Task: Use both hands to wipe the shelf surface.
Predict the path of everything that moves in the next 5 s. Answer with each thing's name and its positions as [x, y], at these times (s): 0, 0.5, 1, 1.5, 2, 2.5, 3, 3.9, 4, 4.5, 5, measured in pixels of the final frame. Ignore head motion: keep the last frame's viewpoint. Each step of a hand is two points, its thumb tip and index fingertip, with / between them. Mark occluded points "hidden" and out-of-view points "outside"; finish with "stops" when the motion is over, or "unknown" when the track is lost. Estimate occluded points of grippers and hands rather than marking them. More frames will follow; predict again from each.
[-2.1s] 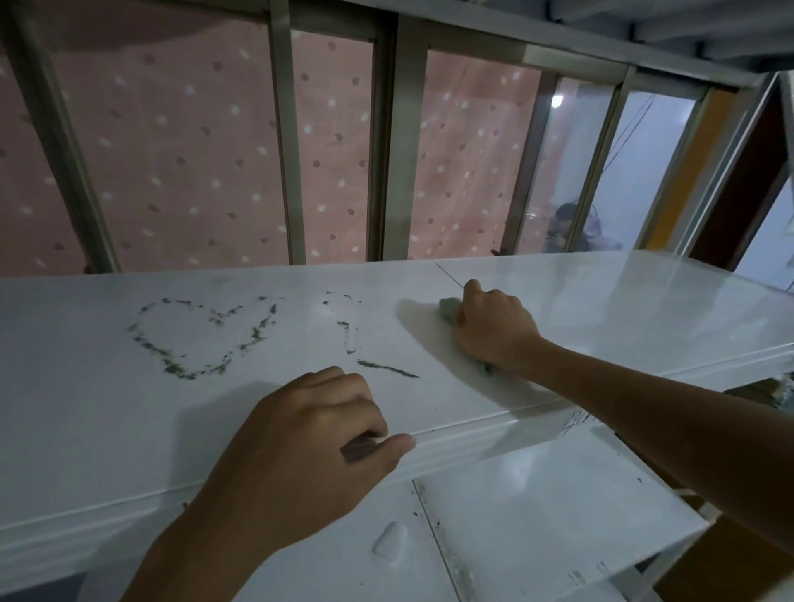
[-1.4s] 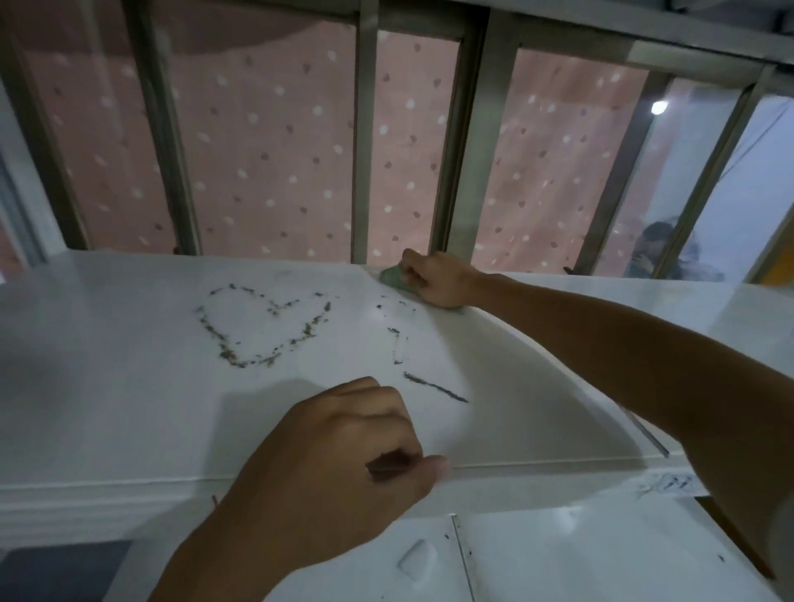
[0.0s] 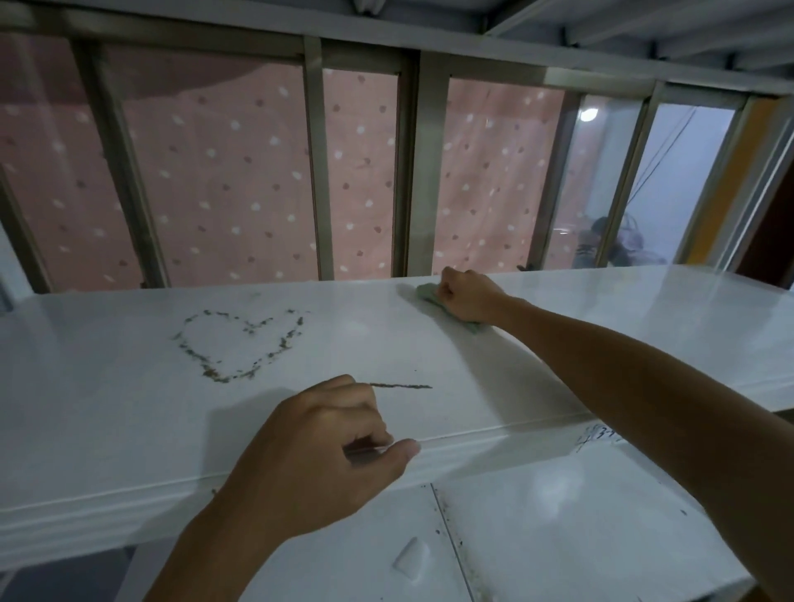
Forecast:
green cleaning cloth: [432, 294] [429, 284] [423, 320] [369, 358] [285, 391] [394, 347] [346, 292] [236, 362] [230, 372] [317, 336] [335, 329]
left hand: [415, 438]/[378, 457] [414, 427]/[368, 455] [369, 447]/[352, 450] [190, 477]/[187, 479] [187, 472]/[179, 487] [177, 419]/[148, 482] [223, 394]/[170, 472] [200, 395]/[154, 483] [200, 397]/[154, 483] [188, 398]/[157, 482] [186, 401]/[154, 489]
right hand: [433, 286]/[445, 290] [433, 278]/[443, 278] [437, 315]/[444, 314] [387, 352]/[394, 352] [306, 389]/[315, 381] [402, 344]/[415, 344] [347, 288]/[361, 281] [248, 352]/[259, 347] [247, 360]/[257, 354] [328, 332]/[338, 331] [321, 294]/[332, 284]

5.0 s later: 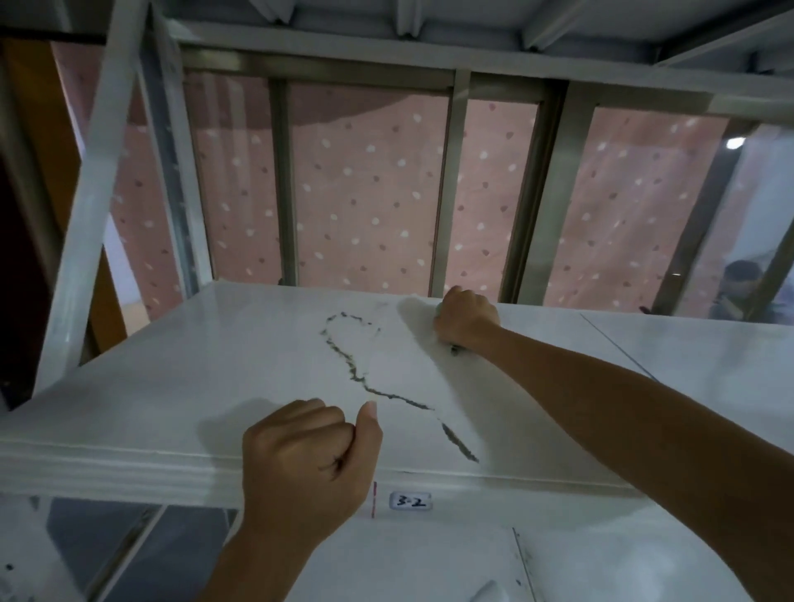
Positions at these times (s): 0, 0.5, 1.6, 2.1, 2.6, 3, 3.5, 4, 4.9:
green cleaning cloth: [454, 348] [350, 299] [322, 361] [338, 401] [352, 416] [389, 440] [430, 503] [651, 411] [572, 401]
left hand: [363, 396]/[329, 469] [361, 402]/[326, 473] [352, 409]/[319, 484] [326, 420]/[302, 497] [382, 468]/[342, 547] [387, 472]/[338, 585] [363, 487]/outside [376, 493]/[382, 482] [337, 453]/[328, 476]
right hand: [447, 312]/[456, 304] [356, 294]/[364, 297] [333, 354]/[344, 353] [350, 391]/[367, 392] [367, 406]/[383, 407] [405, 431]/[422, 436] [448, 498]/[470, 500] [659, 396]/[692, 407] [581, 397]/[601, 405]

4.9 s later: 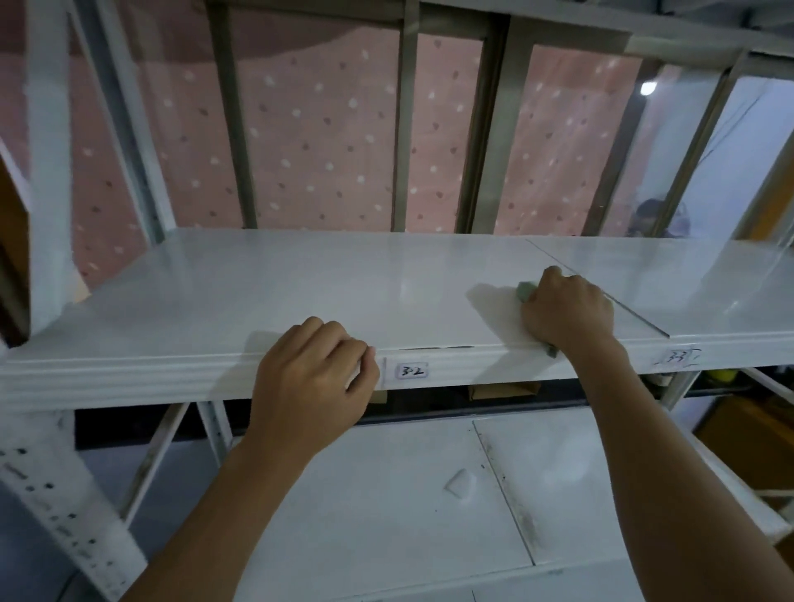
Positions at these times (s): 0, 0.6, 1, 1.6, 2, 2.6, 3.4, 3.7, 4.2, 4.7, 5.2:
green cleaning cloth: [527, 293] [246, 305] outside [351, 251] [517, 286] [347, 266] [51, 320] [93, 334] [224, 326] [493, 256] [432, 247]
left hand: [354, 337]/[347, 358] [104, 370]/[112, 388] [36, 396]/outside [218, 338]/[210, 338] [281, 308]/[272, 320] [188, 315]/[178, 337] [94, 351]/[88, 364] [114, 379]/[109, 346] [136, 323]/[139, 332] [232, 307]/[226, 319] [193, 299]/[191, 323]
right hand: [534, 288]/[548, 293] [262, 307]/[270, 303] [8, 331]/[39, 337] [354, 238]/[372, 241] [521, 268]/[533, 265] [332, 234]/[342, 228] [105, 345]/[85, 332] [113, 351]/[124, 337] [240, 318]/[256, 314] [476, 224]/[499, 234] [422, 227]/[433, 234]

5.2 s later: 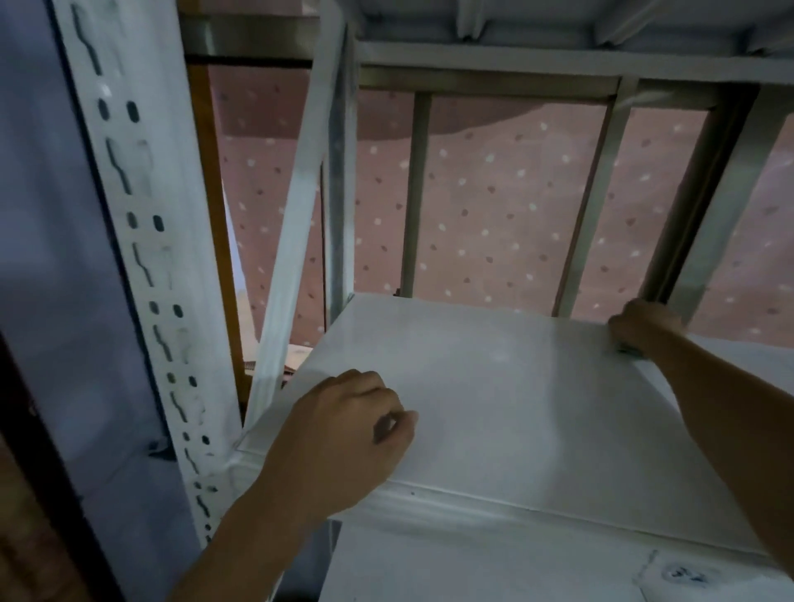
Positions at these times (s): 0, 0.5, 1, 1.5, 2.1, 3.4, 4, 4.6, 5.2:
green cleaning cloth: [629, 349] [378, 301] [290, 363] [350, 458] [545, 502] outside outside outside outside
left hand: [412, 411]/[396, 430] [397, 417]/[365, 456] [343, 470]/[339, 483] [349, 480]/[347, 451] [551, 524]/[534, 514] outside outside outside outside
right hand: [618, 323]/[631, 333] [384, 300]/[391, 299] [300, 366]/[317, 369] [366, 472]/[386, 471] [573, 529]/[587, 506] outside outside outside outside

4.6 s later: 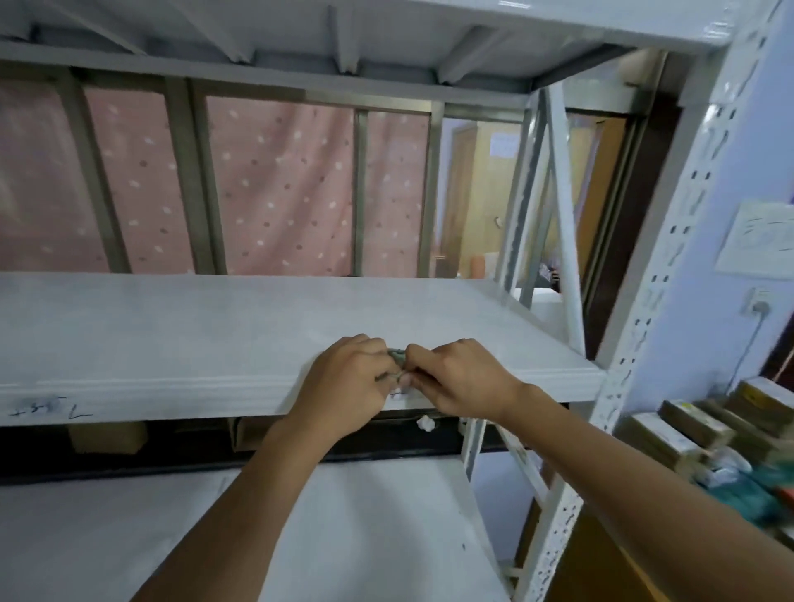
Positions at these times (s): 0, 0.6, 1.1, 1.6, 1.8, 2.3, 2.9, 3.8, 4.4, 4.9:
green cleaning cloth: [396, 360] [527, 354] [574, 361] [553, 339] [543, 339] [508, 342] [276, 337] [127, 394] outside outside
left hand: [399, 374]/[395, 382] [521, 366]/[527, 366] [531, 340]/[532, 332] [522, 361]/[509, 349] [521, 364]/[495, 368] [392, 387]/[389, 387] [121, 392]/[120, 395] [39, 380]/[38, 390] outside outside
right hand: [410, 371]/[422, 364] [536, 365]/[543, 363] [595, 363]/[607, 369] [564, 317]/[581, 324] [556, 336]/[555, 333] [523, 331]/[526, 342] [290, 327]/[291, 337] [149, 332]/[152, 331] outside outside

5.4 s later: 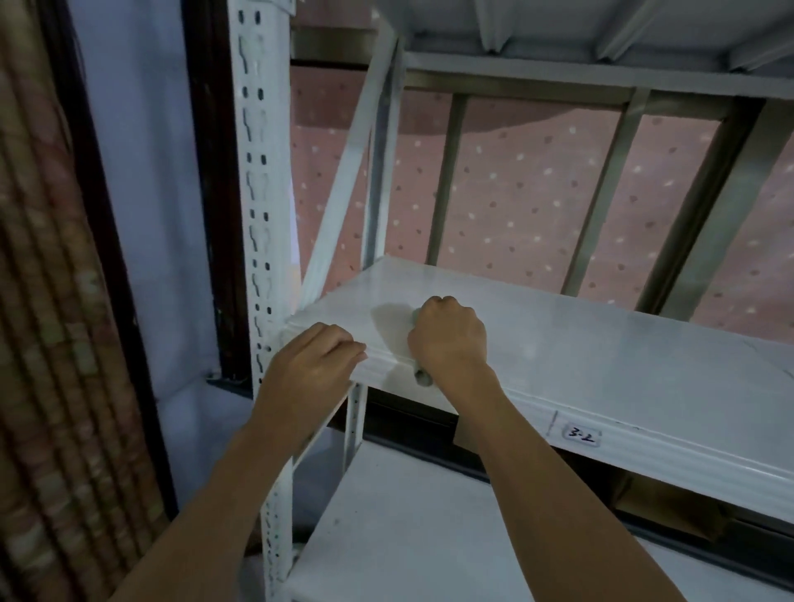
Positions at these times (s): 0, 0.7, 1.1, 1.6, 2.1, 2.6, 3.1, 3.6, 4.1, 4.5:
green cleaning cloth: [421, 370] [308, 323] [404, 309] [786, 365] outside outside outside outside outside [748, 394]
left hand: [355, 344]/[353, 347] [291, 341]/[289, 348] [416, 336]/[391, 369] outside outside outside outside outside outside [731, 449]/[675, 437]
right hand: [434, 324]/[432, 326] [312, 307]/[317, 305] [413, 288]/[429, 313] outside outside outside outside outside outside [771, 380]/[764, 370]

